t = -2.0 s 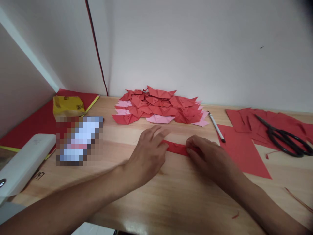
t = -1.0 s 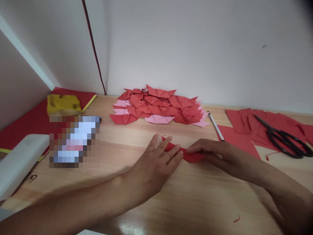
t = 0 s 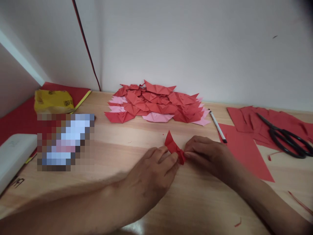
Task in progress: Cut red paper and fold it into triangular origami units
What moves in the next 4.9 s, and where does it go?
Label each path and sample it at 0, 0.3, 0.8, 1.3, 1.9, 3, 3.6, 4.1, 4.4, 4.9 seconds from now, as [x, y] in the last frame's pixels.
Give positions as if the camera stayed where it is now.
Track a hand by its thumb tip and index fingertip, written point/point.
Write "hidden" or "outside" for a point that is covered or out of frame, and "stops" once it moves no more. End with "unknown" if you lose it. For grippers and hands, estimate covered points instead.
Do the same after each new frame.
left hand: [172, 172]/[182, 162] [171, 172]/[182, 163] [173, 173]/[181, 163] [175, 175]/[184, 164] [174, 175]/[184, 163] [173, 179]/[185, 164] [173, 178]/[185, 166] [172, 179]/[185, 164] [173, 177]/[184, 166] [175, 178]/[184, 169]
right hand: [186, 152]/[187, 159] [186, 149]/[189, 158] [187, 152]/[191, 161] [186, 152]/[191, 160] [187, 151]/[189, 159] [188, 150]/[186, 152] [193, 156]/[176, 150] [197, 177]/[185, 162] [194, 179]/[185, 161] [196, 181]/[185, 164]

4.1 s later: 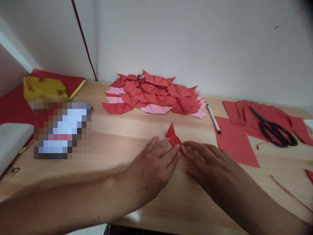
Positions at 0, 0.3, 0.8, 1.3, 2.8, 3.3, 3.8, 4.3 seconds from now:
folded red paper: [175, 140] [174, 140] [177, 141] [175, 141] [181, 131] [178, 128] stops
left hand: [169, 166]/[181, 153] [170, 164]/[181, 154] [172, 165]/[181, 156] [170, 166]/[180, 156] [180, 152]/[184, 139] [178, 148]/[183, 137] [178, 146]/[183, 138] [177, 148]/[182, 141]
right hand: [192, 164]/[182, 151] [189, 166]/[182, 150] [191, 167]/[182, 153] [182, 150]/[197, 158] [186, 128]/[192, 134] [184, 128]/[190, 135] [186, 129]/[190, 134] [189, 128]/[189, 132]

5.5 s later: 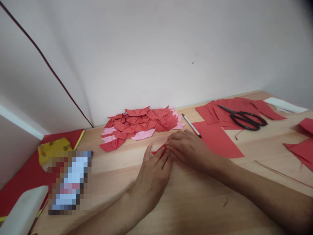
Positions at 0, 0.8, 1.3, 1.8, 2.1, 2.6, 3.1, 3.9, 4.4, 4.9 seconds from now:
folded red paper: [162, 149] [160, 150] [161, 151] [161, 150] [162, 149] [161, 151] [156, 144] [157, 148] [159, 149] [160, 149]
left hand: [168, 165]/[174, 156] [168, 167]/[173, 156] [168, 166]/[172, 156] [168, 166]/[172, 158] [167, 164]/[174, 159] [156, 155]/[157, 139] [152, 145]/[149, 133] [156, 147]/[152, 136] [160, 150]/[156, 140] [162, 153]/[159, 142]
right hand: [170, 147]/[169, 151] [170, 151]/[164, 145] [173, 152]/[164, 144] [178, 153]/[165, 145] [177, 151]/[165, 145] [169, 150]/[165, 147] [167, 143]/[165, 140] [164, 157]/[162, 154] [167, 154]/[167, 151] [168, 154]/[166, 150]

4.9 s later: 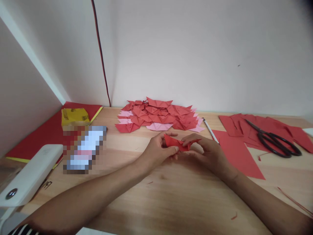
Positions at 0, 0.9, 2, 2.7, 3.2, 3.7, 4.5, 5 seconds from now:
left hand: [180, 148]/[177, 136] [177, 150]/[177, 136] [178, 150]/[177, 136] [179, 150]/[177, 136] [179, 153]/[181, 139] [180, 157]/[182, 143] [180, 156]/[180, 145] [180, 151]/[177, 142]
right hand: [185, 151]/[184, 147] [183, 144]/[184, 146] [182, 143]/[183, 144] [181, 143]/[186, 146] [180, 146]/[185, 153] [179, 148]/[190, 159] [180, 147]/[184, 158] [180, 149]/[182, 159]

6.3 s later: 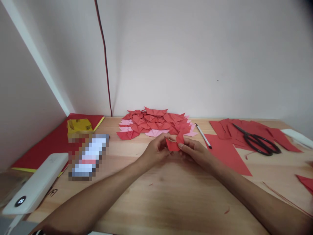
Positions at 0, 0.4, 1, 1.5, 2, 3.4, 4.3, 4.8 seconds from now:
left hand: [175, 151]/[175, 141] [174, 153]/[176, 149] [177, 148]/[177, 147] [174, 144]/[174, 146] [174, 144]/[173, 147] [174, 143]/[171, 145] [177, 145]/[176, 148] [176, 143]/[175, 148]
right hand: [177, 144]/[178, 150] [177, 145]/[179, 151] [177, 144]/[178, 151] [175, 146]/[175, 150] [175, 146]/[174, 152] [173, 150]/[172, 155] stops

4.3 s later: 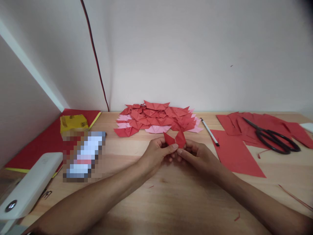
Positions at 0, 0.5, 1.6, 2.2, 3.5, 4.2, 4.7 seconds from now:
left hand: [181, 144]/[179, 147] [179, 142]/[178, 147] [178, 144]/[179, 153] [179, 145]/[177, 153] [179, 144]/[174, 154] [180, 144]/[174, 157] [178, 145]/[178, 147]
right hand: [176, 150]/[175, 154] [177, 149]/[176, 154] [178, 150]/[181, 159] [178, 150]/[181, 159] [177, 150]/[181, 161] [178, 150]/[184, 161] [179, 149]/[179, 158]

